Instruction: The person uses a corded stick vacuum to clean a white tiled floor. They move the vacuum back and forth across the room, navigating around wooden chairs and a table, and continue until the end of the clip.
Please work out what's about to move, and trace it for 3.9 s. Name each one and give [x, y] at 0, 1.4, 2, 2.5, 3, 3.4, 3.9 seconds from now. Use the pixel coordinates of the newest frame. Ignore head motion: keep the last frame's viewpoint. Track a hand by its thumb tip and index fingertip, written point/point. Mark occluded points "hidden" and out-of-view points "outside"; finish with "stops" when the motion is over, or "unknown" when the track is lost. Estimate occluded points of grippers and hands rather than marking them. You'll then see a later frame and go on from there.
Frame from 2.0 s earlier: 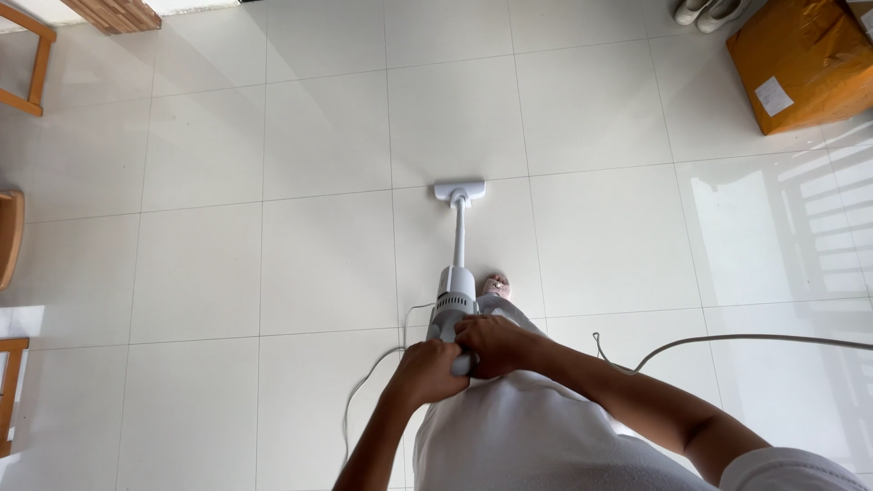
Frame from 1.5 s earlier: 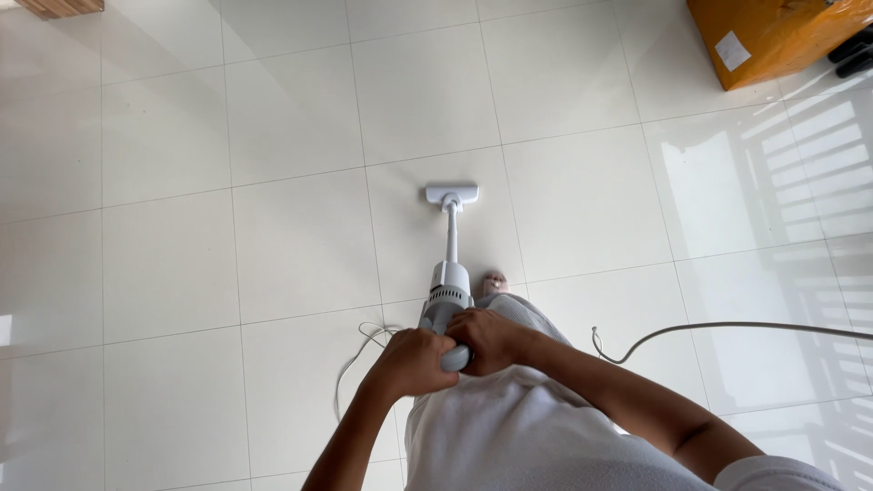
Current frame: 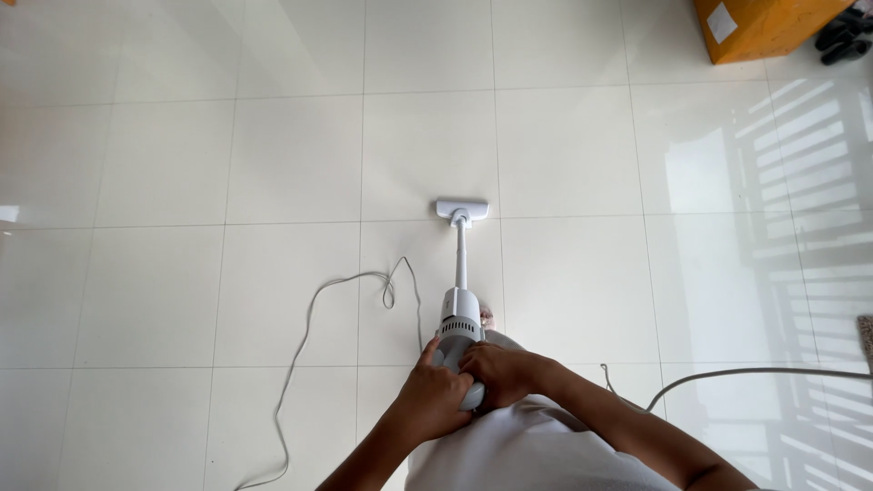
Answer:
white corded stick vacuum: [461, 304] [546, 193] [596, 149] [623, 124] [686, 131] [686, 157] [677, 110]
left hand: [467, 406]/[457, 397] [541, 273]/[534, 264] [614, 234]/[597, 227] [632, 203]/[619, 195] [694, 204]/[680, 197] [709, 234]/[697, 231] [710, 178]/[690, 181]
right hand: [473, 411]/[479, 395] [542, 272]/[540, 262] [609, 239]/[601, 226] [636, 204]/[620, 193] [695, 195]/[680, 182] [694, 227]/[678, 219] [690, 184]/[682, 173]

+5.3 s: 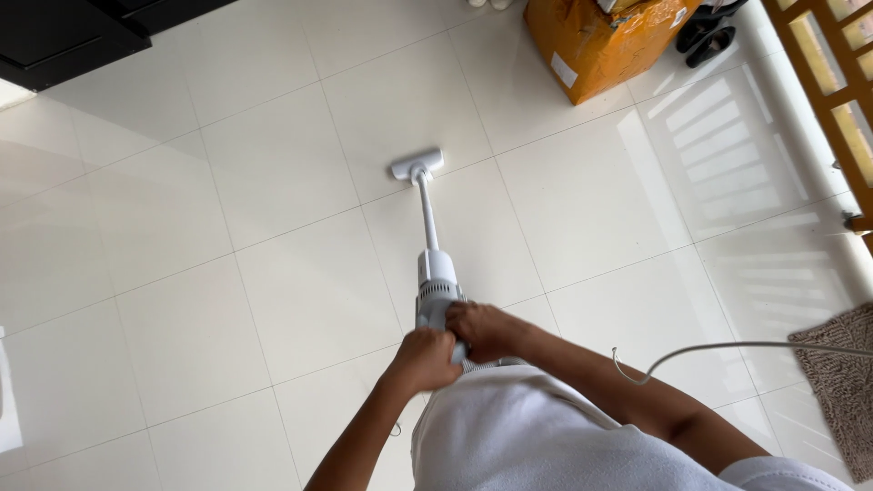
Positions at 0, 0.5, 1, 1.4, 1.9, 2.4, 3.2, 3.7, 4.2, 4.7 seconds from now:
white corded stick vacuum: [435, 266] [506, 240] [601, 301] [589, 255] [599, 433] outside [561, 422] [568, 410] [649, 407] outside
left hand: [462, 365]/[441, 363] [534, 334]/[520, 336] [649, 412]/[618, 412] [618, 340]/[604, 340] outside outside outside outside outside/[698, 485] outside
right hand: [476, 351]/[459, 339] [545, 318]/[532, 312] [632, 390]/[628, 377] [625, 327]/[606, 315] outside outside outside outside [718, 480]/[701, 475] outside

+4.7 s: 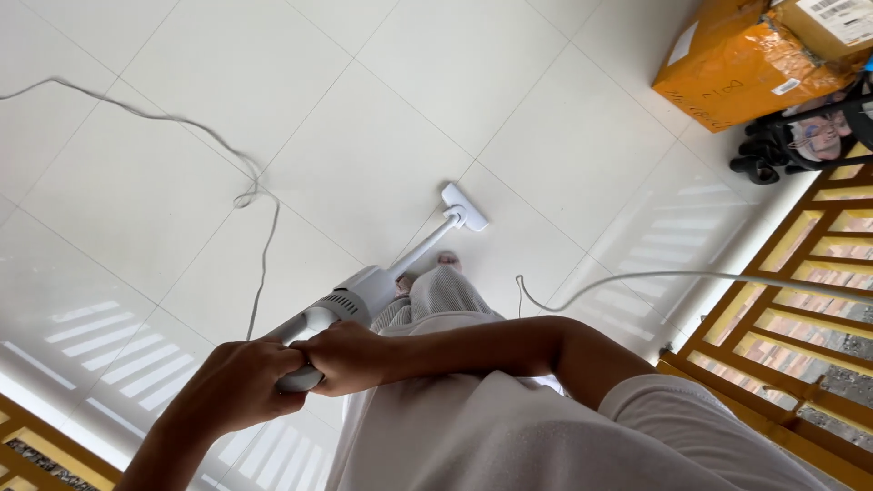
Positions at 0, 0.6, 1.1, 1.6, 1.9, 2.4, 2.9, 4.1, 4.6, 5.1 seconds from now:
white corded stick vacuum: [371, 286] [597, 212] [614, 226] [568, 263] [623, 236] [603, 189] [416, 300] [304, 214] [255, 189] [313, 124]
left hand: [284, 395]/[288, 388] [546, 286]/[549, 276] [571, 306]/[563, 293] [575, 345]/[557, 354] [644, 329]/[600, 324] [593, 263]/[575, 255] [395, 395]/[387, 379] [278, 294]/[269, 297] [215, 270]/[197, 285] [300, 213]/[298, 199]
right hand: [309, 379]/[294, 368] [567, 288]/[554, 275] [577, 297]/[573, 288] [520, 354]/[503, 336] [601, 337]/[590, 309] [575, 259]/[578, 246] [381, 394]/[377, 378] [283, 308]/[286, 296] [229, 285]/[240, 278] [307, 204]/[301, 198]

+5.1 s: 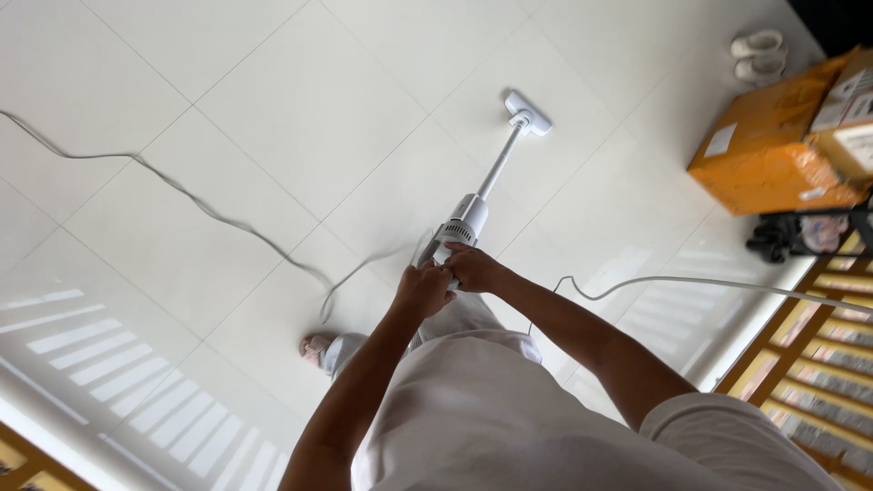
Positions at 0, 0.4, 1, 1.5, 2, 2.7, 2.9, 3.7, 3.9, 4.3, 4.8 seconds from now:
white corded stick vacuum: [471, 213] [275, 399] [283, 402] [205, 456] outside [321, 469] outside outside outside [103, 489] [218, 336]
left hand: [452, 295]/[446, 279] outside outside/[225, 485] outside outside outside outside outside outside outside [170, 429]/[140, 428]
right hand: [452, 284]/[449, 279] outside [236, 486]/[246, 469] outside outside outside outside outside outside outside [163, 417]/[169, 403]

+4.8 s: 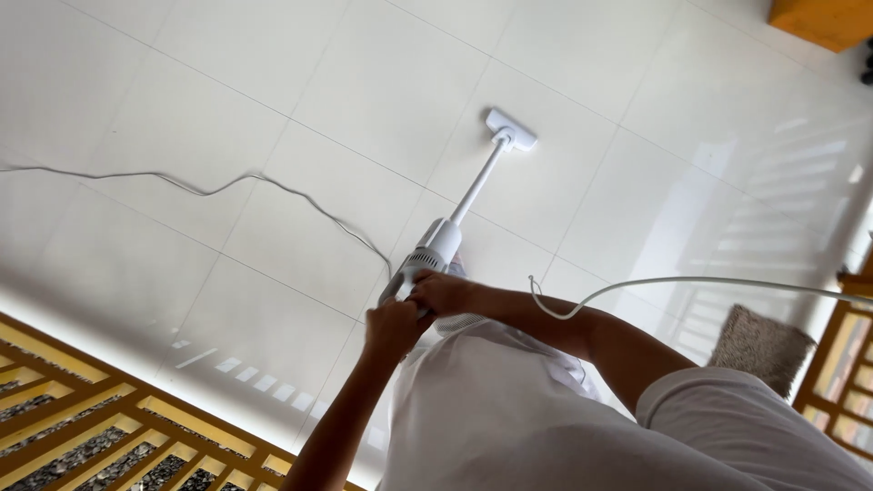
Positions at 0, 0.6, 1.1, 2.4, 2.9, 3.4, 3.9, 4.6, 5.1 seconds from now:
white corded stick vacuum: [441, 239] [372, 258] [436, 159] [224, 225] [124, 306] [222, 164] [236, 43] outside outside
left hand: [437, 314]/[410, 322] [371, 351]/[366, 353] [445, 245]/[427, 242] [194, 314]/[190, 310] [61, 418]/[24, 427] [212, 247]/[193, 253] [212, 111]/[203, 113] [253, 42]/[248, 38] [89, 11]/[107, 4]
right hand: [415, 319]/[415, 309] [360, 354]/[369, 353] [442, 234]/[433, 228] [196, 312]/[200, 311] [67, 411]/[79, 404] [196, 249]/[200, 237] [215, 132]/[215, 122] [266, 50]/[255, 47] [111, 36]/[100, 38]

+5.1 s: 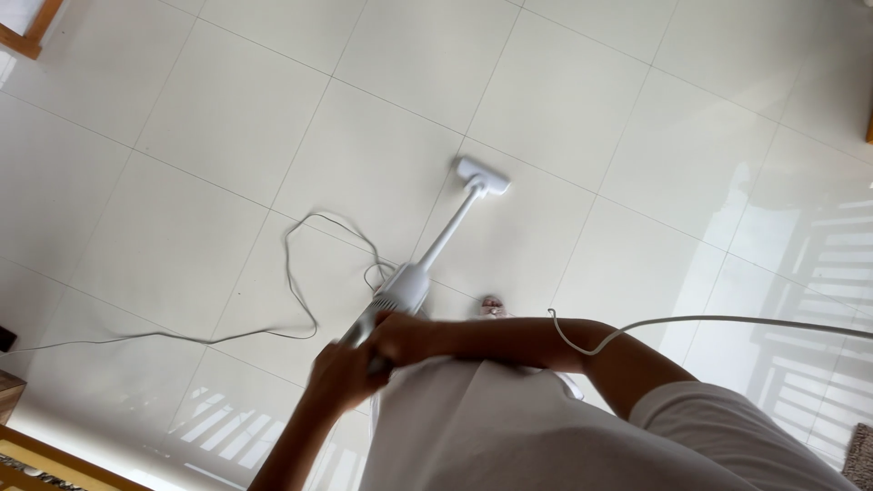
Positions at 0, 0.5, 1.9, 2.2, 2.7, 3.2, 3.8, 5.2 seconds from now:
white corded stick vacuum: [406, 284] [322, 287] [343, 95] [383, 54] [352, 90] [427, 71] [181, 147] [150, 72]
left hand: [385, 371]/[382, 341] [304, 376]/[295, 370] [324, 170]/[321, 170] [382, 131]/[371, 127] [322, 161]/[308, 164] [420, 140]/[415, 139] [156, 210]/[139, 227] [129, 141]/[117, 152]
right hand: [381, 365]/[372, 369] [305, 371]/[300, 377] [333, 167]/[334, 169] [379, 125]/[376, 121] [331, 155]/[326, 154] [418, 139]/[415, 133] [163, 238]/[156, 231] [135, 145]/[133, 144]

